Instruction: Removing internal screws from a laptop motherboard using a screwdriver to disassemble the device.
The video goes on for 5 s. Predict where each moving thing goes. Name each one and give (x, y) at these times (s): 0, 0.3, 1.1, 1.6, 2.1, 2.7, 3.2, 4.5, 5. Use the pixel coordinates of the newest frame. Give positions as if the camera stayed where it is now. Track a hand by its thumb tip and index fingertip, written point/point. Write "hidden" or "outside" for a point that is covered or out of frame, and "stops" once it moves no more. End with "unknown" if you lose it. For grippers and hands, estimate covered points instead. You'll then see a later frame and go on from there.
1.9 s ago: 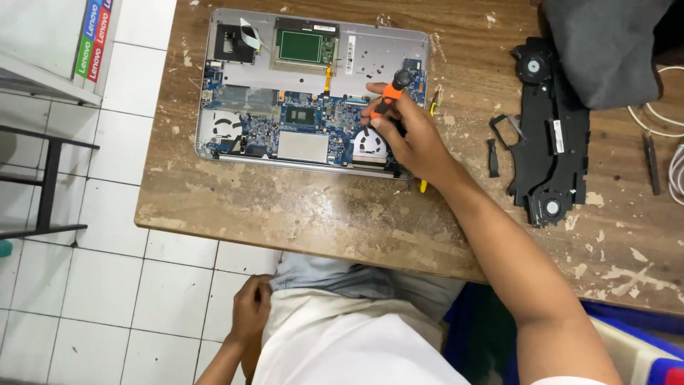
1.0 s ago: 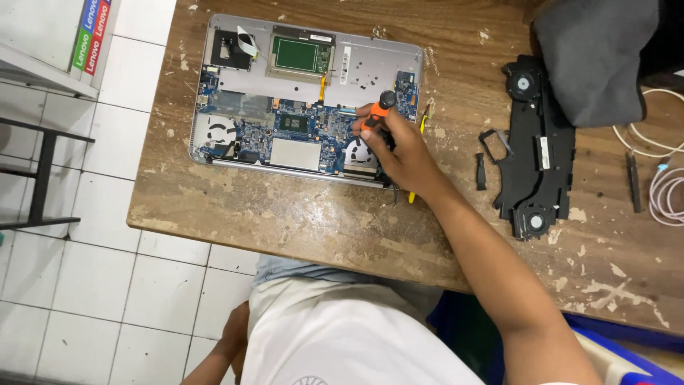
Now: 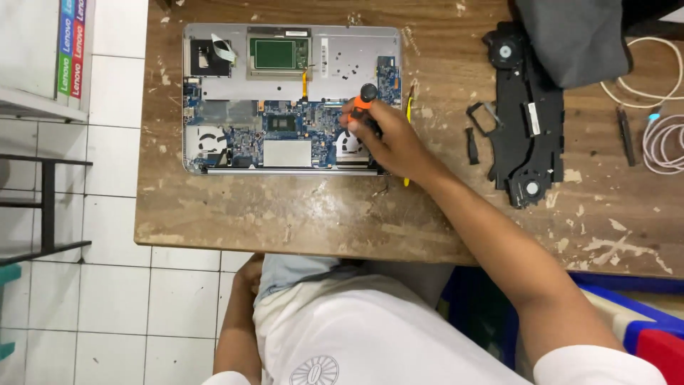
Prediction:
orange and black screwdriver: (361, 104) (379, 77) (382, 74) (377, 68) (385, 71) (379, 73) (375, 74) (356, 74) (354, 81)
left hand: (263, 239)/(260, 226) (251, 244)/(251, 237) (242, 291)/(259, 287) (327, 141)/(330, 137) (326, 126)/(327, 116) (323, 100)/(322, 101) (346, 95)/(344, 64) (328, 68)/(342, 62) (334, 89)/(341, 51)
right hand: (350, 123)/(344, 112) (364, 103)/(359, 87) (363, 100)/(363, 86) (360, 97)/(360, 80) (361, 96)/(365, 83) (359, 94)/(361, 86) (357, 93)/(363, 90) (334, 97)/(335, 83) (334, 102)/(335, 90)

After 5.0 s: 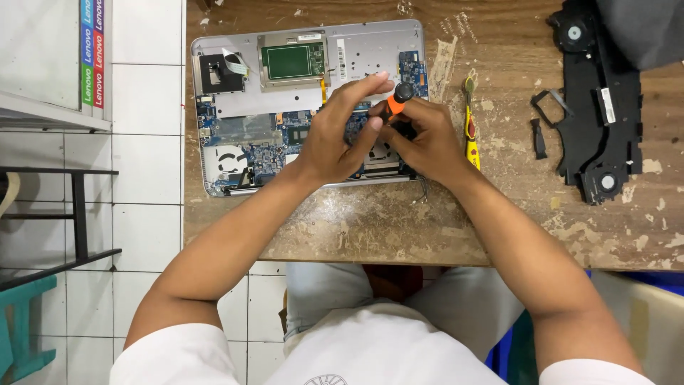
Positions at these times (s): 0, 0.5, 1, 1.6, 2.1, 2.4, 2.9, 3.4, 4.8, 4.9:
orange and black screwdriver: (394, 105) (399, 103) (392, 117) (389, 114) (392, 117) (390, 112) (390, 114) (389, 111) (386, 105) (381, 110)
left hand: (379, 119)/(387, 77) (397, 118)/(398, 83) (403, 124)/(400, 106) (401, 130)/(397, 104) (402, 131)/(399, 109) (389, 118)/(399, 102) (404, 130)/(403, 98) (402, 122)/(400, 95) (391, 115)/(390, 93) (396, 118)/(386, 101)
right hand: (373, 128)/(374, 115) (384, 128)/(375, 117) (383, 125)/(387, 120) (386, 125)/(381, 124) (382, 127)/(375, 120) (377, 132)/(369, 118) (383, 127)/(378, 121) (381, 128)/(383, 119) (379, 131)/(376, 117) (377, 134)/(376, 119)

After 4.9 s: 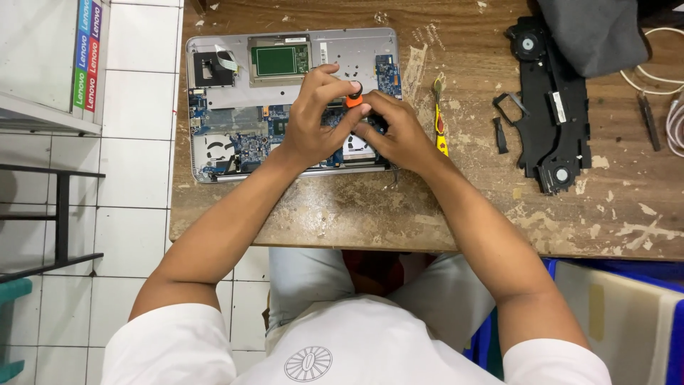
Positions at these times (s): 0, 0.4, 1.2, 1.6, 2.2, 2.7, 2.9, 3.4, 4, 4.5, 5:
orange and black screwdriver: (354, 101) (354, 103) (359, 98) (356, 100) (360, 102) (360, 99) (358, 97) (362, 98) (365, 98) (366, 99) (359, 130)
opened silver laptop: (295, 106) (295, 106) (295, 106) (295, 106) (295, 106) (295, 106) (295, 106) (295, 106) (295, 106) (293, 104) (295, 124)
left hand: (366, 107)/(356, 90) (368, 109)/(356, 94) (365, 106)/(370, 88) (365, 110)/(367, 88) (369, 109)/(368, 84) (367, 111)/(369, 81) (366, 109)/(366, 78) (367, 111)/(371, 79) (331, 87)/(337, 73) (328, 100)/(322, 103) (339, 129)/(322, 125)
right hand: (351, 124)/(350, 111) (352, 125)/(348, 108) (353, 123)/(351, 120) (353, 121)/(354, 119) (352, 118)/(350, 122) (356, 120)/(362, 112) (356, 121)/(354, 113) (356, 118)/(350, 113) (351, 122)/(349, 109) (350, 118)/(349, 110) (348, 141)/(349, 140)

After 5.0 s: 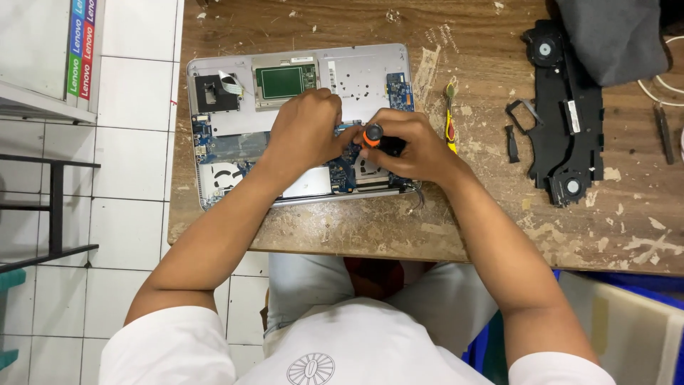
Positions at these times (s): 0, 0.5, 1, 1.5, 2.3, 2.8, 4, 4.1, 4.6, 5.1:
left hand: (348, 133)/(330, 129) (353, 122)/(333, 133) (372, 97)/(358, 48) (387, 92)/(372, 43) (375, 116)/(373, 72) (306, 44)/(318, 38) (299, 113)/(301, 108) (303, 101)/(303, 97) (394, 138)/(409, 117) (399, 147)/(393, 132)
right hand: (360, 149)/(360, 148) (360, 157)/(360, 157) (365, 159)/(361, 151) (367, 155)/(360, 149) (362, 151)/(357, 149) (365, 153)/(356, 144) (361, 147)/(359, 147) (360, 147)/(360, 148) (372, 145)/(372, 148) (377, 144)/(378, 133)

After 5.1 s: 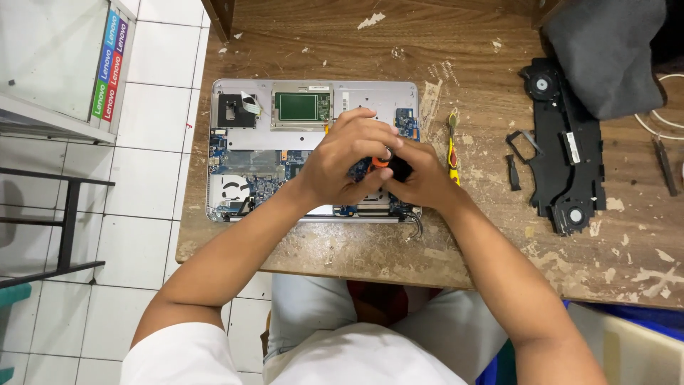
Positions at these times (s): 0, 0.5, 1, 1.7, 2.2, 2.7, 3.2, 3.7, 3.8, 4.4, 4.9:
orange and black screwdriver: (381, 160) (377, 162) (378, 158) (385, 160) (380, 161) (381, 159) (381, 158) (379, 157) (380, 154) (363, 150) (359, 137)
left hand: (398, 175)/(394, 160) (399, 170)/(391, 157) (399, 171)/(388, 152) (390, 164)/(399, 157) (388, 172)/(392, 160) (389, 167)/(392, 155) (387, 167)/(393, 157) (388, 164)/(392, 154) (391, 160)/(393, 150) (364, 140)/(363, 136) (368, 145)/(367, 143)
right hand: (379, 171)/(380, 161) (374, 171)/(376, 165) (377, 172)/(374, 166) (384, 173)/(374, 168) (374, 180)/(369, 166) (379, 177)/(370, 163) (377, 175)/(370, 164) (378, 181)/(368, 165) (379, 179)/(369, 165) (380, 155)/(377, 141) (380, 136)/(375, 128)

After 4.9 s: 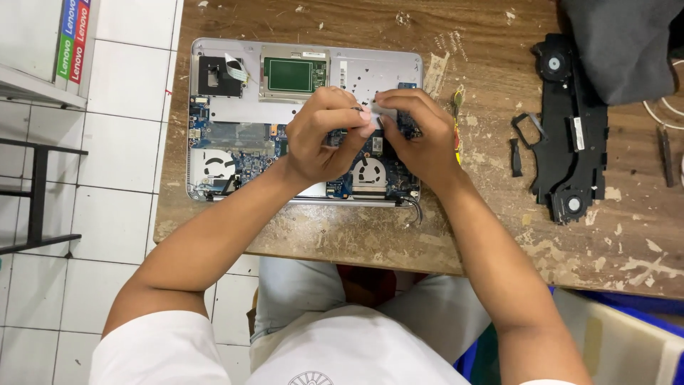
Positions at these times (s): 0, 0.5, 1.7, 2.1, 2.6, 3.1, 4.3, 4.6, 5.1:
orange and black screwdriver: (360, 113) (364, 112) (393, 129) (401, 118) (413, 110) (454, 99) (427, 137) (422, 147) (427, 143)
opened silver laptop: (305, 124) (305, 124) (306, 125) (306, 124) (300, 111) stops
left hand: (370, 123)/(369, 121) (377, 124)/(376, 119) (352, 173)/(387, 133) (355, 167)/(393, 135) (358, 137)/(392, 103) (392, 197)/(397, 182) (384, 198)/(395, 193) (389, 188)/(393, 186) (425, 165)/(445, 126)
right hand: (381, 113)/(376, 104) (403, 109)/(394, 103) (381, 155)/(383, 134) (391, 143)/(391, 121) (398, 136)/(405, 122) (422, 122)/(438, 114) (402, 150)/(414, 149) (404, 157)/(421, 162) (398, 150)/(407, 150)

